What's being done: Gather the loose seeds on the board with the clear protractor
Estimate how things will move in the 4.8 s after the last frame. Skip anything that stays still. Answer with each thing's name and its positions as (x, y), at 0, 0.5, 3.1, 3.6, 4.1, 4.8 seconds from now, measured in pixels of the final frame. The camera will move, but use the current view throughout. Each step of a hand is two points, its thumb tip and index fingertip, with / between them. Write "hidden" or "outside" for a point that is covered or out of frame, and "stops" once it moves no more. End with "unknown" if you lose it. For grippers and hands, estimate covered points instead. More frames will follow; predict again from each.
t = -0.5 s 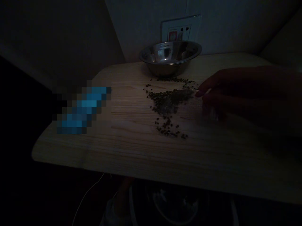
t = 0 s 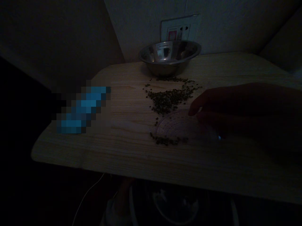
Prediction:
clear plastic protractor: (185, 126) (185, 134) (178, 157) (181, 162) (183, 127) (185, 142)
right hand: (199, 116)/(190, 121) (201, 122)/(196, 131) (194, 141)/(188, 153) (198, 152)/(186, 151) (199, 120)/(196, 121) (198, 129)/(193, 138)

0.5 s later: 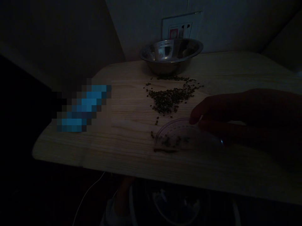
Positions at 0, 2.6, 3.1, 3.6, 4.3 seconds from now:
clear plastic protractor: (186, 134) (178, 157) (181, 162) (183, 127) (185, 142)
left hand: (133, 162)/(144, 157) (128, 161)/(134, 159) unknown
right hand: (202, 122)/(197, 131) (194, 142)/(189, 153) (198, 153)/(186, 151) (199, 121)/(196, 121) (199, 129)/(194, 138)

